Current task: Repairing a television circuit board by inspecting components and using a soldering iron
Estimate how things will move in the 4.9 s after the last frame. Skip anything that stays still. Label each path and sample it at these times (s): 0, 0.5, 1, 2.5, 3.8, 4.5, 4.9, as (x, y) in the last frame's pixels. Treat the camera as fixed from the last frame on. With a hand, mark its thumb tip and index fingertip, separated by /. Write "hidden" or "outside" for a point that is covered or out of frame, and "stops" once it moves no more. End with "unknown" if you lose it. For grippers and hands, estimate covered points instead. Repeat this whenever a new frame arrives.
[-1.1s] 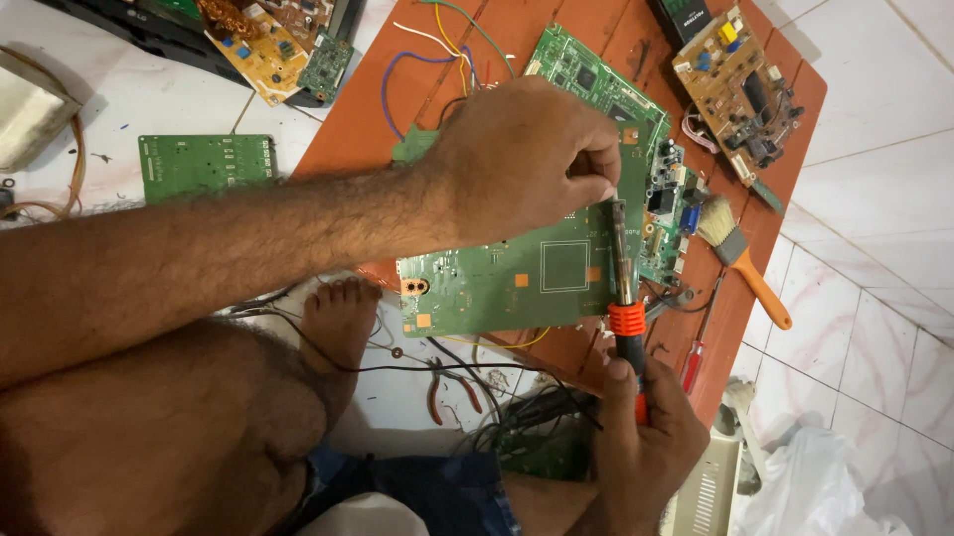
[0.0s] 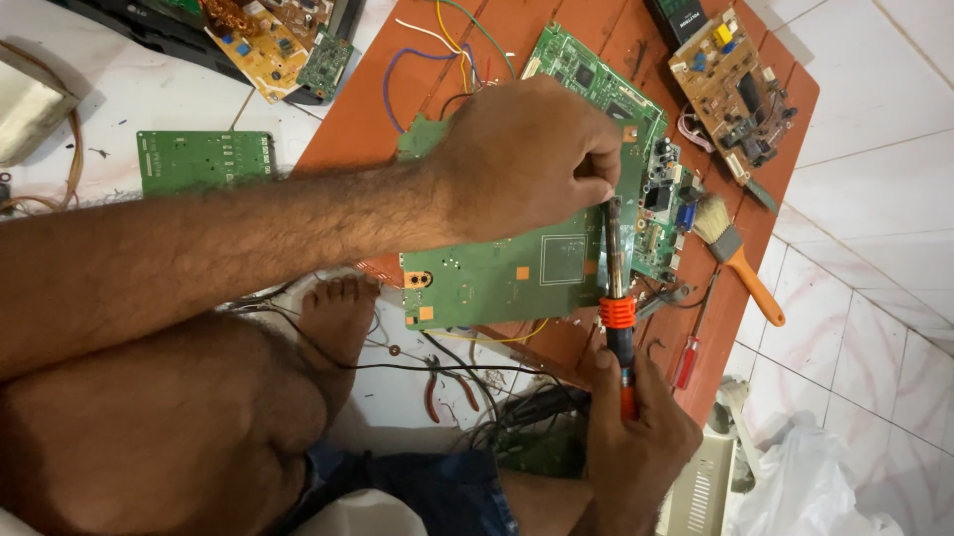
orange and black soldering iron: (617, 311) (615, 311) (624, 315) (625, 314) (635, 313) stops
right hand: (610, 354)/(611, 367) (605, 352)/(608, 353) (617, 358)/(609, 346) (620, 356)/(611, 345) (629, 357)/(639, 347) (633, 358)/(633, 345) (633, 356)/(628, 343)

